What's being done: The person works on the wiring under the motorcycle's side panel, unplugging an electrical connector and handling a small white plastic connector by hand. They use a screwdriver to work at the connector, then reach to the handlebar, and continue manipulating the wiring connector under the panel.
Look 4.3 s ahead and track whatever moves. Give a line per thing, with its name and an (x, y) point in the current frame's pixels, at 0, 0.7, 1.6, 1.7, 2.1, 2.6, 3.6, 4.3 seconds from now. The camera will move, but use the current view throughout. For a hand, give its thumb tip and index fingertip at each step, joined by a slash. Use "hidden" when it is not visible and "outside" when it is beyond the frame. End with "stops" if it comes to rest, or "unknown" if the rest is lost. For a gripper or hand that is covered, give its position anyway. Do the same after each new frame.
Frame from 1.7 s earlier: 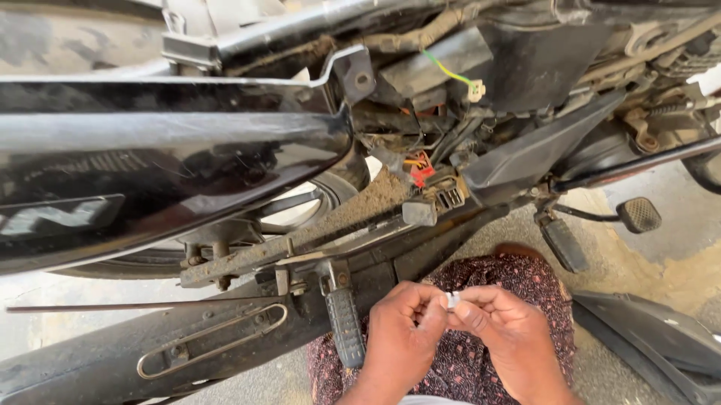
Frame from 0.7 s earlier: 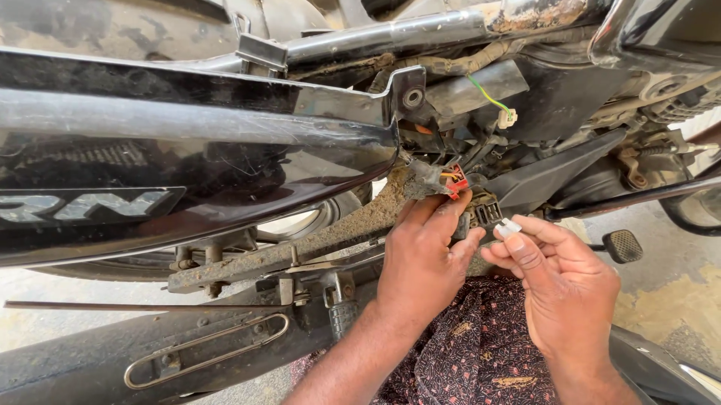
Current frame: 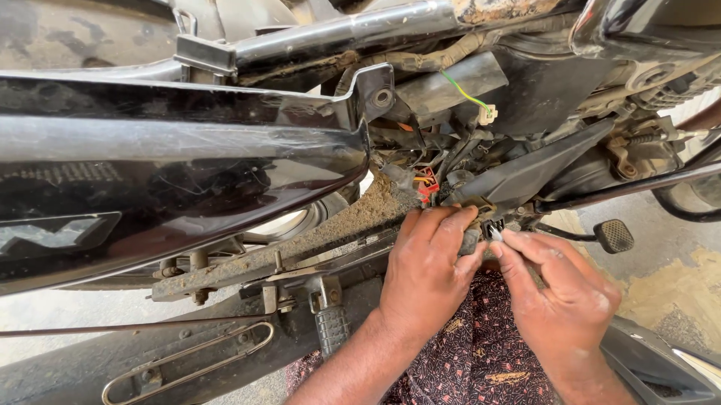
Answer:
small white plastic connector (blade fuse): (497, 234) (486, 238) (480, 247) (478, 248) (476, 249) (478, 251) (481, 254) (471, 255)
black connector socket with grey cap: (482, 225) (474, 226) (472, 231) (471, 231) (469, 232) (469, 235) (474, 240) (469, 244)
left hand: (480, 248)/(469, 206) (477, 256)/(470, 216) (470, 260)/(457, 219) (469, 260)/(457, 220) (469, 262)/(457, 223) (466, 262)/(457, 228) (470, 270)/(458, 218) (457, 276)/(460, 215)
right hand: (502, 243)/(514, 227) (493, 249)/(499, 230) (482, 254)/(484, 203) (482, 255)/(482, 206) (479, 256)/(478, 210) (479, 255)/(475, 211) (482, 259)/(492, 251) (472, 258)/(482, 254)

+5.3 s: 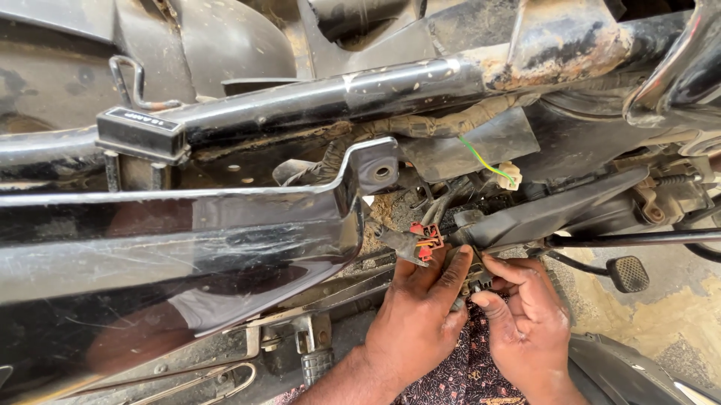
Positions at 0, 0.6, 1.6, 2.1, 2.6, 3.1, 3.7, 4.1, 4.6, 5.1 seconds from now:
small white plastic connector (blade fuse): (477, 289) (471, 287) hidden hidden hidden (467, 288) (460, 293) (453, 298) (457, 305) hidden
black connector socket with grey cap: (475, 279) (469, 275) (469, 281) (467, 280) (468, 279) (463, 278) (455, 280) (452, 279) (457, 287) (454, 285)
left hand: (460, 313)/(465, 248) (453, 309)/(462, 244) (454, 312)/(460, 250) (450, 307)/(456, 246) (449, 309)/(456, 246) (450, 304)/(452, 244) (459, 309)/(451, 245) (457, 306)/(447, 247) (463, 309)/(453, 255) (463, 310)/(456, 256)
right hand: (475, 293)/(486, 263) (473, 290)/(486, 285) (473, 295)/(483, 290) (466, 291)/(492, 276) (460, 288)/(474, 250) (468, 293)/(486, 282) (458, 298)/(470, 259) (453, 306)/(470, 253) (461, 315)/(468, 257) (453, 311)/(463, 260)

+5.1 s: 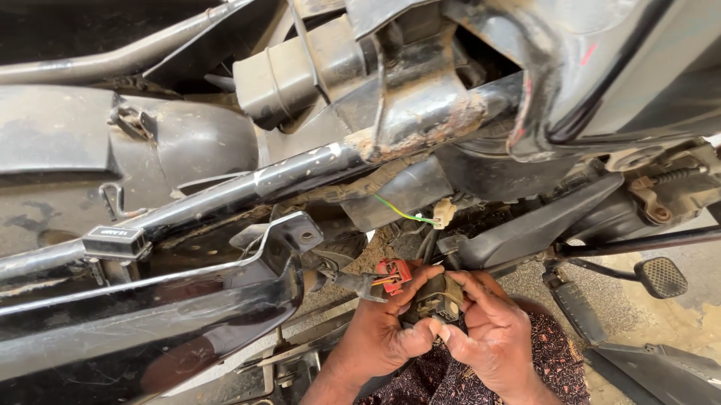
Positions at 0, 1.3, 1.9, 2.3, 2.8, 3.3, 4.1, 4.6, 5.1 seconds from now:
small white plastic connector (blade fuse): hidden (457, 315) (483, 319) (470, 318) (464, 314) (461, 312) (462, 308) (454, 308) (450, 307)
black connector socket with grey cap: (437, 303) (451, 304) (453, 302) (451, 303) (450, 300) stops
left hand: (434, 330)/(438, 273) (442, 338)/(443, 267) (434, 334)/(442, 262) (436, 335)/(443, 261) (439, 333)/(441, 261) (438, 332)/(439, 260) (430, 331)/(435, 259) (443, 325)/(430, 261) (447, 324)/(431, 263)
right hand: (441, 329)/(449, 276) (459, 318)/(466, 313) (486, 330)/(494, 313) (474, 330)/(476, 313) (467, 322)/(470, 313) (463, 320)/(466, 309) (464, 316)/(470, 308) (469, 314)/(486, 290) (460, 312)/(470, 283)

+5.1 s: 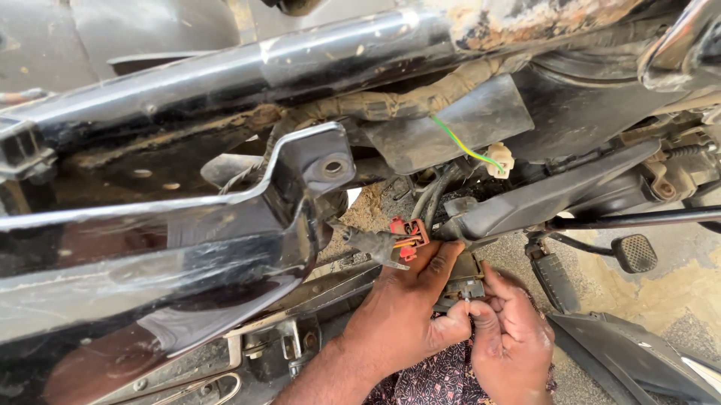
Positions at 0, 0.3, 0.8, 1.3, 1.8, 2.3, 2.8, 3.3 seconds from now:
small white plastic connector (blade fuse): (466, 294) (463, 291) (457, 306) (449, 306) (453, 308) (466, 308) (475, 304) (474, 300)
black connector socket with grey cap: (463, 281) (461, 280) (458, 288) (445, 290) (459, 297) (462, 290) (468, 288) (468, 286)
left hand: (470, 314)/(452, 241) (469, 314)/(450, 243) (448, 328)/(445, 240) (431, 314)/(451, 247) (441, 332)/(459, 246) (465, 333)/(453, 240) (469, 322)/(462, 250) (470, 316)/(458, 247)
right hand: (474, 298)/(487, 267) (472, 299)/(480, 272) (461, 330)/(488, 258) (443, 318)/(473, 248) (452, 318)/(470, 258) (482, 317)/(477, 246) (483, 304)/(481, 251) (483, 301)/(475, 249)

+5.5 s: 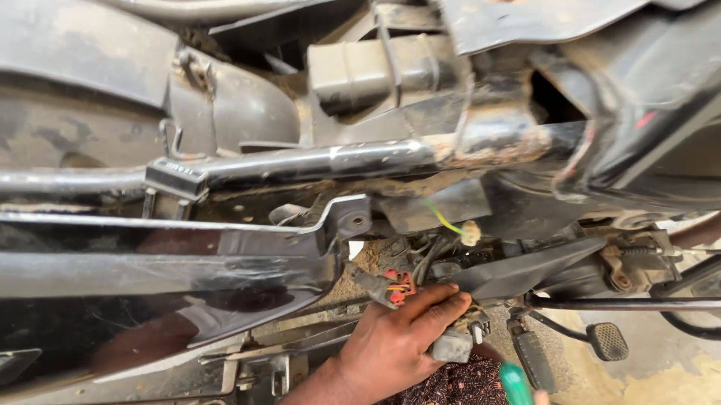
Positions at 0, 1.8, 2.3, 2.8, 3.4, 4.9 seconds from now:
small white plastic connector (blade fuse): (478, 334) (478, 334) (478, 334) (478, 334) (471, 338) (494, 362)
black connector socket with grey cap: (463, 334) (465, 341) (466, 343) (453, 319) (458, 336) (462, 345)
green-handled screwdriver: hidden hidden hidden (530, 332) (526, 347) (569, 376)
left hand: (454, 354)/(464, 298) (427, 354)/(463, 308) (439, 346)/(463, 305) (471, 346)/(451, 291) (461, 349)/(456, 303) (456, 357)/(456, 316)

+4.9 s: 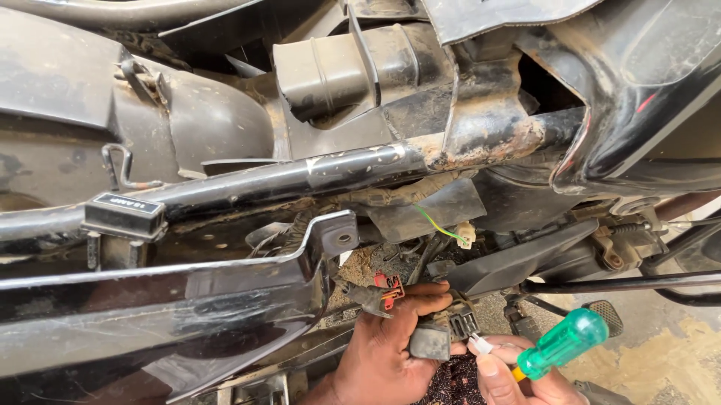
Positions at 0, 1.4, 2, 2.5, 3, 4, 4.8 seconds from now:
small white plastic connector (blade fuse): (481, 344) (475, 332) (475, 333) (478, 332) (471, 334) (469, 333) (470, 328)
green-handled screwdriver: (557, 348) (494, 325) (483, 327) (486, 329) (508, 343) (489, 335) (476, 315)
left hand: (444, 343)/(440, 301) (449, 357)/(446, 307) (442, 362)/(448, 308) (443, 361)/(449, 307) (440, 356)/(451, 309) (431, 355)/(454, 310) (427, 351)/(454, 308)
right hand: (497, 364)/(490, 348) (473, 352)/(482, 340) (475, 355)/(479, 346) (475, 351)/(484, 340) (475, 355)/(484, 345) (477, 351)/(485, 345) (478, 346)/(482, 335)

